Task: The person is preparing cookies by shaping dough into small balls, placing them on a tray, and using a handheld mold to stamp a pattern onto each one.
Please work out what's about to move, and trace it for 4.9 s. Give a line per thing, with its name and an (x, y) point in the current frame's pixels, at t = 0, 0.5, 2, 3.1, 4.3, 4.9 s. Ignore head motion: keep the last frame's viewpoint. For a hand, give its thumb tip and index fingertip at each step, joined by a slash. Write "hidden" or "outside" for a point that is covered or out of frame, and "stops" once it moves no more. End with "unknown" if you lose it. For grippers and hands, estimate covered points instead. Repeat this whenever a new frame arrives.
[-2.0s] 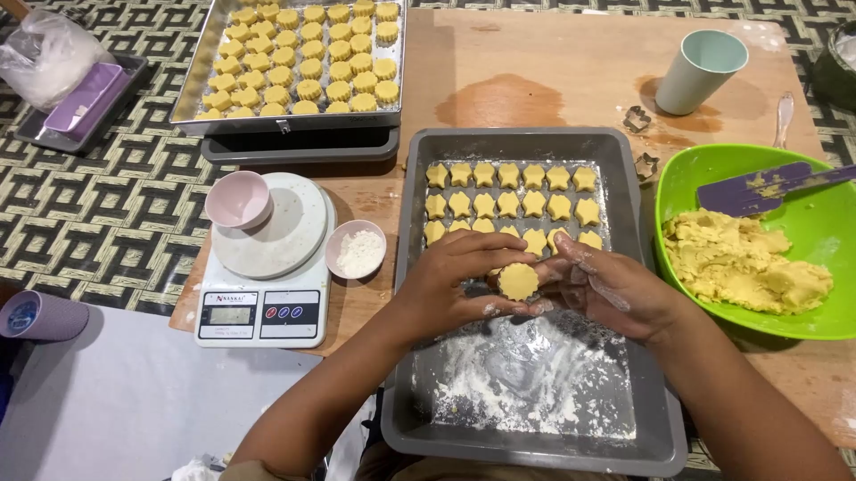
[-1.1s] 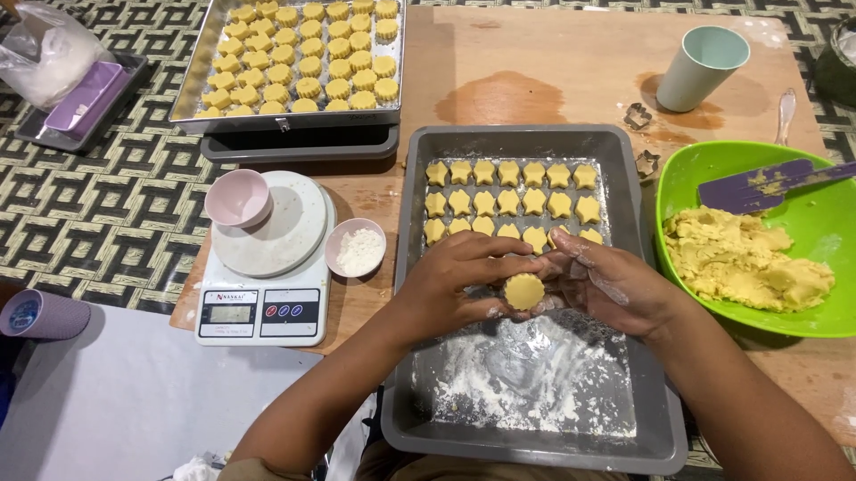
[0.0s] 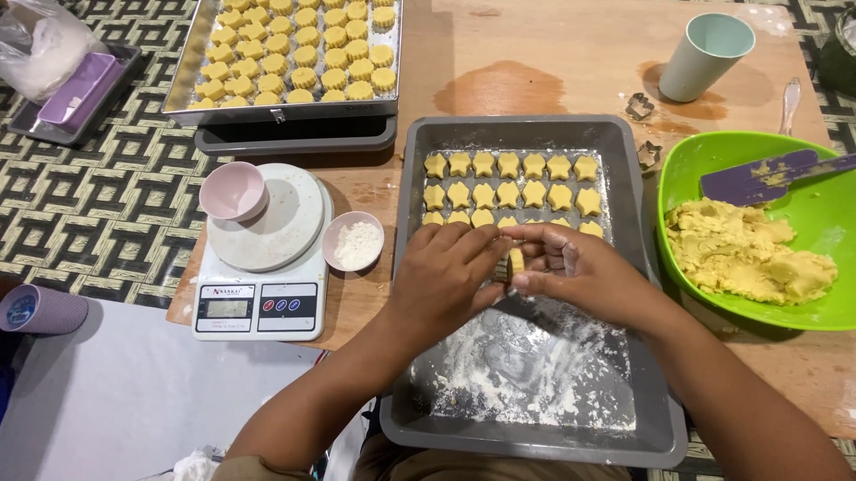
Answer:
round fluted metal cookie cutter: (502, 267) (503, 263) (401, 295) stops
round fluted yellow cookie: (516, 263) (516, 259) (542, 278) (548, 294) (524, 263) (524, 263)
left hand: (505, 278)/(505, 241) (500, 270)/(501, 237) (418, 304)/(396, 270) stops
right hand: (517, 286)/(508, 236) (523, 283)/(512, 229) (543, 295)/(548, 281) (548, 309)/(546, 304) (537, 284)/(555, 254) (526, 281)/(547, 255)

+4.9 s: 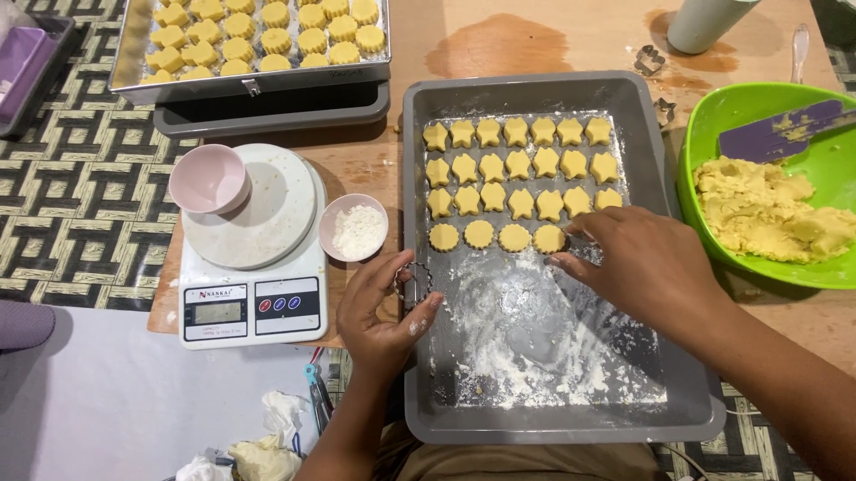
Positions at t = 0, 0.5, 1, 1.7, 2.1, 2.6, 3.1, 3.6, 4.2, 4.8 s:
round fluted metal cookie cutter: (415, 281) (529, 353) (537, 311) stops
small lump of yellow dough: hidden hidden hidden hidden hidden (835, 176) (595, 291) (534, 312) stops
left hand: (437, 291)/(411, 256) (527, 383)/(534, 318) (507, 356)/(506, 297) (509, 368)/(510, 313) (510, 367)/(509, 314) (509, 367)/(507, 315) (508, 362)/(505, 309) stops
right hand: (550, 261)/(568, 230) (529, 364)/(520, 319) (555, 312)/(546, 292) (753, 232)/(747, 193) (751, 203)/(751, 194) outside/(827, 157) (610, 287)/(580, 273) (547, 330)/(533, 304) (560, 366)/(526, 307) (560, 367)/(542, 296)

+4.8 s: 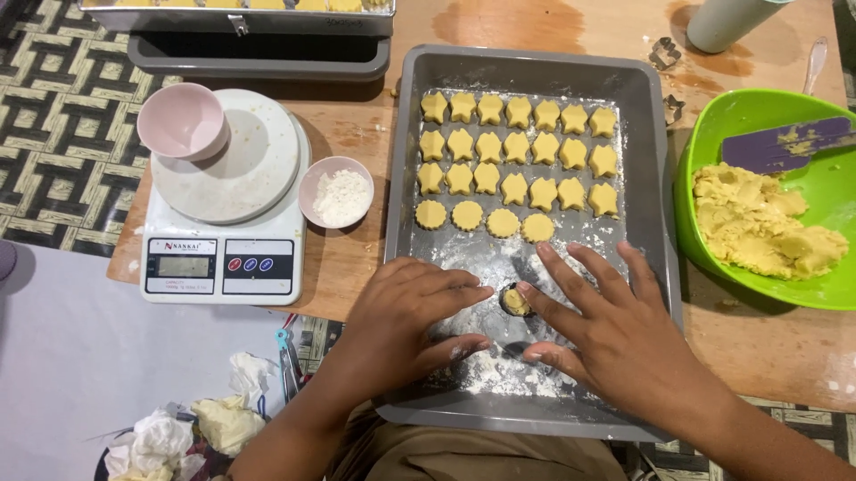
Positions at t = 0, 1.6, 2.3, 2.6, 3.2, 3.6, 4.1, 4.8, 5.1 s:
right hand: (531, 358)/(522, 286) (585, 310)/(542, 273) (575, 312)/(531, 274) (544, 341)/(519, 286) (533, 363)/(515, 303) (538, 356)/(520, 291) (542, 348)/(530, 292) (530, 354)/(519, 298) (532, 356)/(514, 294)

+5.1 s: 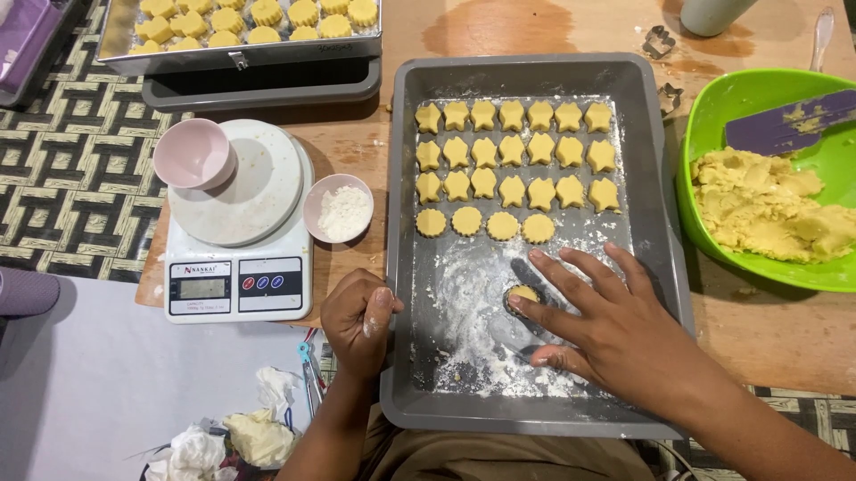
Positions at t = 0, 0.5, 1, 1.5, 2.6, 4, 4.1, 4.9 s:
left hand: (383, 289)/(398, 309) (382, 288)/(398, 308) (383, 288)/(397, 310) (389, 288)/(399, 311) (373, 295)/(381, 321) (377, 288)/(389, 314) stops
right hand: (538, 361)/(514, 300) (535, 358)/(516, 296) (540, 352)/(532, 299) (550, 357)/(538, 311) (590, 339)/(554, 279) (557, 315)/(532, 286) stops

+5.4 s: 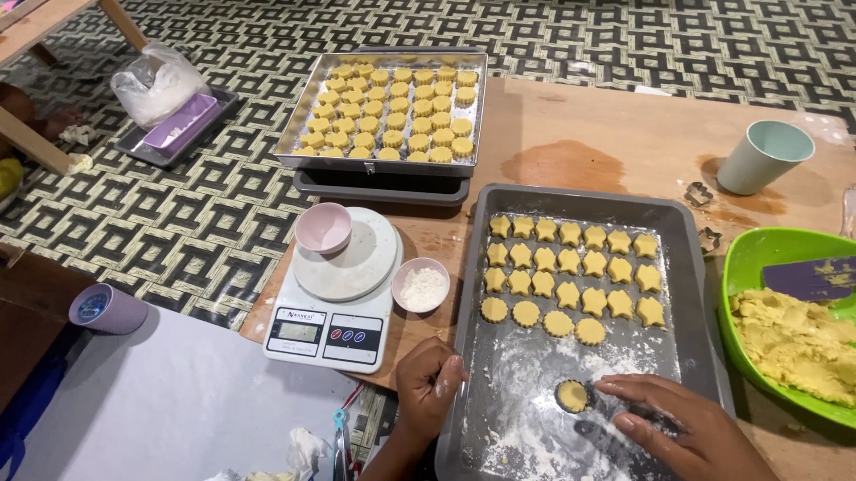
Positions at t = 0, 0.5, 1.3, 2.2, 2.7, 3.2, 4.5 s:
left hand: (458, 356)/(464, 380) (457, 357)/(464, 381) (457, 357)/(465, 380) (559, 434)/(558, 377) (571, 445)/(572, 392) (565, 439)/(568, 390) (559, 436)/(563, 393)
right hand: (617, 413)/(592, 385) (616, 414)/(591, 385) (617, 414)/(592, 386) (582, 432)/(569, 373) (621, 395)/(621, 366) outside (687, 367)/(663, 367)

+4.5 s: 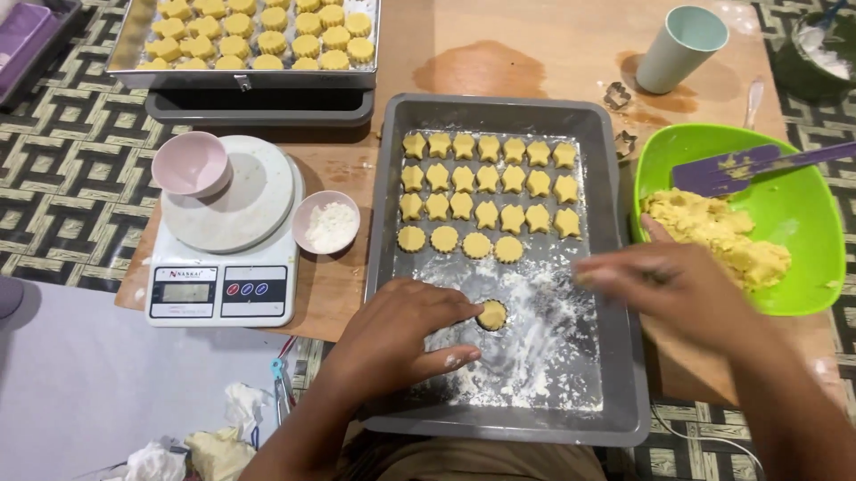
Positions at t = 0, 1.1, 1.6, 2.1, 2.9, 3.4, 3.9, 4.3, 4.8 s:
left hand: (475, 354)/(480, 311) (474, 346)/(475, 321) (465, 345)/(474, 323) (462, 349)/(482, 302) (463, 355)/(483, 303) (466, 356)/(482, 306) (462, 342)/(470, 295) (465, 342)/(474, 299) (465, 344)/(477, 302)
right hand: (595, 269)/(575, 273) (541, 319)/(498, 280) (570, 329)/(484, 307) (577, 336)/(490, 291) (575, 331)/(489, 310) (577, 327)/(490, 290) (572, 337)/(485, 310) (578, 345)/(489, 312) (583, 353)/(489, 315)

